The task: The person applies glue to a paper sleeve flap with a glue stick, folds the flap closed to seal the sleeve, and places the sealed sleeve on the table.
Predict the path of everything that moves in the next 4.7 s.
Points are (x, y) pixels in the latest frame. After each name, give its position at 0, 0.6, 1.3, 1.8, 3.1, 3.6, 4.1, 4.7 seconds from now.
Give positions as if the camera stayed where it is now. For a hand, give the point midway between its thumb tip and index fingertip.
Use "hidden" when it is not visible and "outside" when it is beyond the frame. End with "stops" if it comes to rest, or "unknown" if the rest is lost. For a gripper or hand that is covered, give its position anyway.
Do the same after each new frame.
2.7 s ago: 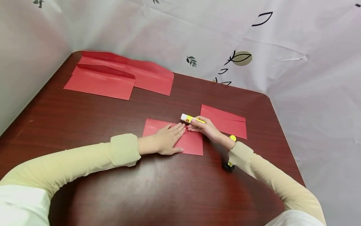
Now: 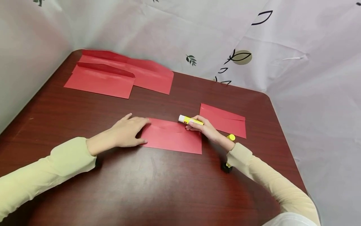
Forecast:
yellow and white glue stick: (191, 121) (187, 125) (203, 122) (200, 147) (201, 155) (198, 155) (202, 152) (202, 156)
red paper envelope: (171, 136) (171, 136) (175, 130) (191, 110) (227, 120) stops
left hand: (145, 131) (145, 128) (149, 114) (164, 97) (205, 104) (199, 102) (164, 88) (89, 62)
right hand: (187, 123) (183, 125) (197, 125) (196, 150) (196, 159) (194, 159) (197, 157) (198, 161)

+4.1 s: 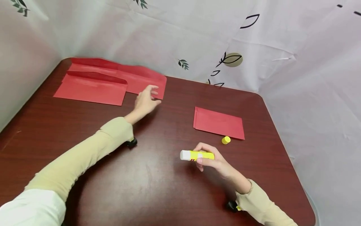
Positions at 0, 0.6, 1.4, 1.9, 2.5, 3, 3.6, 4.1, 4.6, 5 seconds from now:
yellow and white glue stick: (197, 156) (198, 160) (196, 163) (195, 163) (198, 159) (202, 157) (203, 157) (204, 158) (203, 157) (201, 154)
red paper envelope: (92, 89) (92, 89) (93, 89) (92, 90) (103, 90) (136, 103) (163, 132) (169, 142) stops
left hand: (157, 93) (79, 69) (61, 83) (58, 85) (68, 82) (99, 99) (132, 127) (138, 139) (138, 141) (141, 144)
right hand: (193, 161) (194, 165) (193, 168) (192, 168) (196, 164) (199, 162) (201, 162) (201, 163) (201, 162) (198, 158)

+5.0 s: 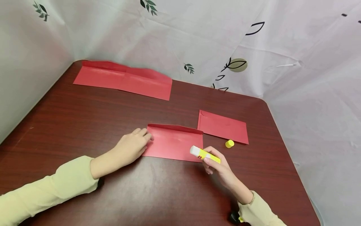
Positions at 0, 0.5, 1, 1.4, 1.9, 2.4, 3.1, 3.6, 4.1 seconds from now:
yellow and white glue stick: (205, 155) (206, 145) (204, 133) (203, 131) (202, 131) (198, 129) (182, 127) (165, 124) (150, 122)
left hand: (147, 144) (161, 162) (162, 161) (162, 162) stops
right hand: (202, 159) (204, 143) (202, 130) (201, 129) (199, 130) (194, 128) (177, 126) (160, 124) (144, 120)

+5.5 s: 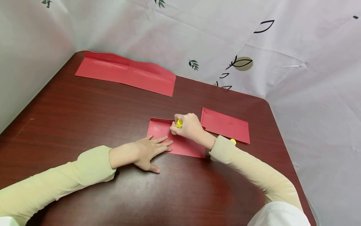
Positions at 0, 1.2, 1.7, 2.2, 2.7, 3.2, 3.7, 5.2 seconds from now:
yellow and white glue stick: (178, 126) (209, 131) (217, 126) (206, 110) (190, 114) (186, 119) (186, 123) (186, 124)
right hand: (173, 126) (205, 131) (214, 123) (203, 110) (187, 113) (183, 117) (181, 123) (181, 126)

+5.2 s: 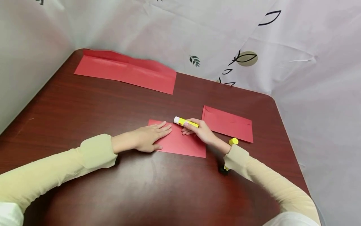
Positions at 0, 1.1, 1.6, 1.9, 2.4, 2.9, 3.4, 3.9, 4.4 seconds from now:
yellow and white glue stick: (186, 123) (199, 124) (204, 120) (210, 117) (212, 142) (203, 162) (201, 168) (205, 165) (203, 158)
red paper envelope: (175, 139) (176, 140) (176, 140) (176, 139) (179, 127) (208, 115) (233, 122) (232, 125) (231, 125)
left hand: (164, 140) (148, 137) (150, 133) (150, 132) (154, 116) (184, 102) (211, 106) (210, 109) (185, 92)
right hand: (180, 125) (193, 126) (201, 118) (208, 117) (210, 144) (202, 165) (199, 173) (201, 169) (201, 163)

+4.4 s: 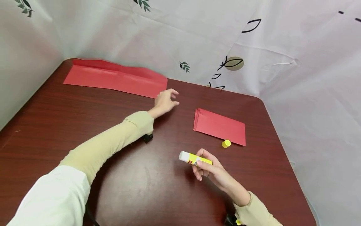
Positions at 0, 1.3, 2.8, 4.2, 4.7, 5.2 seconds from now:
yellow and white glue stick: (196, 160) (195, 152) (196, 153) (197, 150) (194, 137) (189, 127)
red paper envelope: (141, 83) (144, 84) (148, 89) (157, 136) stops
left hand: (176, 97) (118, 79) (120, 78) (124, 137) (148, 151) (150, 161)
right hand: (194, 165) (193, 156) (195, 156) (196, 153) (192, 138) (187, 127)

